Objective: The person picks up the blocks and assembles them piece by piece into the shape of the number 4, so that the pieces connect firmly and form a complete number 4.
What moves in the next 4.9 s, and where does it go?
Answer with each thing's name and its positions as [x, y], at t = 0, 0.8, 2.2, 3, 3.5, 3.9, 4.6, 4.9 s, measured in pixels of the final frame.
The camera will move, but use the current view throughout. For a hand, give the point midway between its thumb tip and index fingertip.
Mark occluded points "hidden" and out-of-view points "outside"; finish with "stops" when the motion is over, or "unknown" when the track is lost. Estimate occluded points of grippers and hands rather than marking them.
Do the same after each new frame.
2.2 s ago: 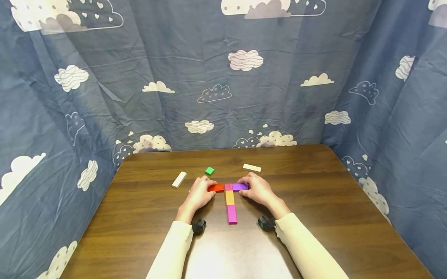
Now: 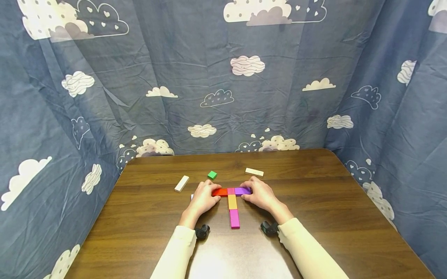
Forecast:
right hand: [247, 192] [247, 192] [259, 170] [261, 172] [262, 173] [263, 173] [260, 170] [259, 167]

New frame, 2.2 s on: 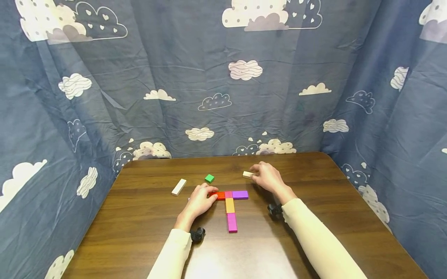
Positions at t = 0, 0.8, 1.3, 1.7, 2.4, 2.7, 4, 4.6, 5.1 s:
long cream wooden block: [251, 175] [250, 175] [251, 175] [251, 175] [250, 174] [249, 174] [235, 175] [229, 176] [228, 179]
right hand: [257, 173] [259, 176] [260, 176] [260, 177] [258, 174] [257, 170] [242, 167] [235, 168] [233, 172]

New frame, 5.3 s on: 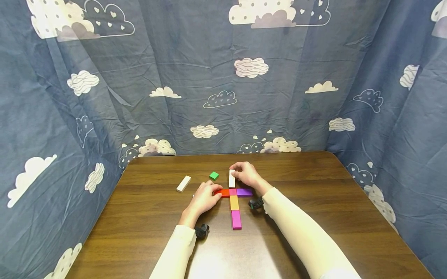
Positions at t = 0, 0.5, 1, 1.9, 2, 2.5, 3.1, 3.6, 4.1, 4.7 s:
left hand: [228, 190] [228, 190] [228, 190] [228, 191] [228, 191] [229, 191] [220, 185] [220, 177] stops
right hand: [237, 171] [236, 173] [235, 175] [235, 175] [235, 175] [235, 175] [237, 174] [239, 181] [243, 181] [243, 180]

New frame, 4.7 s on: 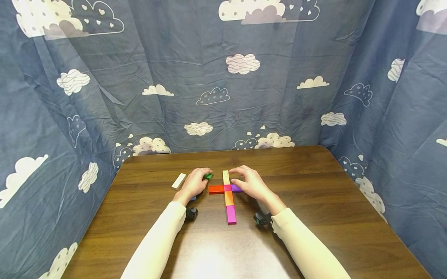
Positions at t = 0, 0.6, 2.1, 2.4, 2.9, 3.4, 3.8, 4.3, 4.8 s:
small green square block: [208, 177] [206, 179] [203, 189] stops
left hand: [216, 176] [215, 178] [212, 189] stops
right hand: [237, 176] [239, 177] [243, 195] stops

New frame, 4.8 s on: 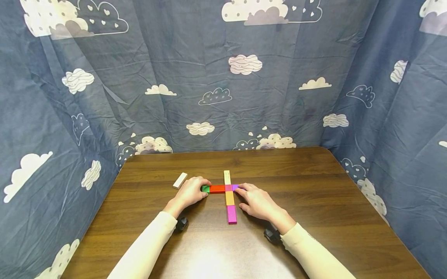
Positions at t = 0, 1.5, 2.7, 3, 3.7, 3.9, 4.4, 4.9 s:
long white wooden block: [180, 181] [182, 180] [187, 182] [189, 181] [197, 178] [199, 177] [203, 177] [204, 178]
left hand: [216, 188] [188, 179] [191, 182] [193, 181] [200, 178] [202, 178] [206, 178] [208, 178]

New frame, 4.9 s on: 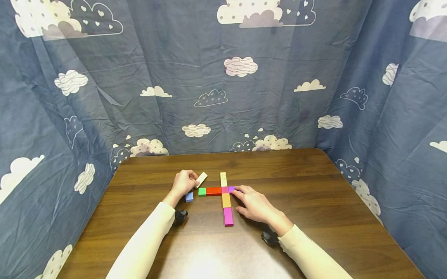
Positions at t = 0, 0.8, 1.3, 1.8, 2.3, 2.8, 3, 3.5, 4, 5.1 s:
left hand: [205, 180] [206, 181] [207, 181] [207, 181] [206, 180] [202, 181] [201, 182] [200, 189] [199, 194] [199, 196]

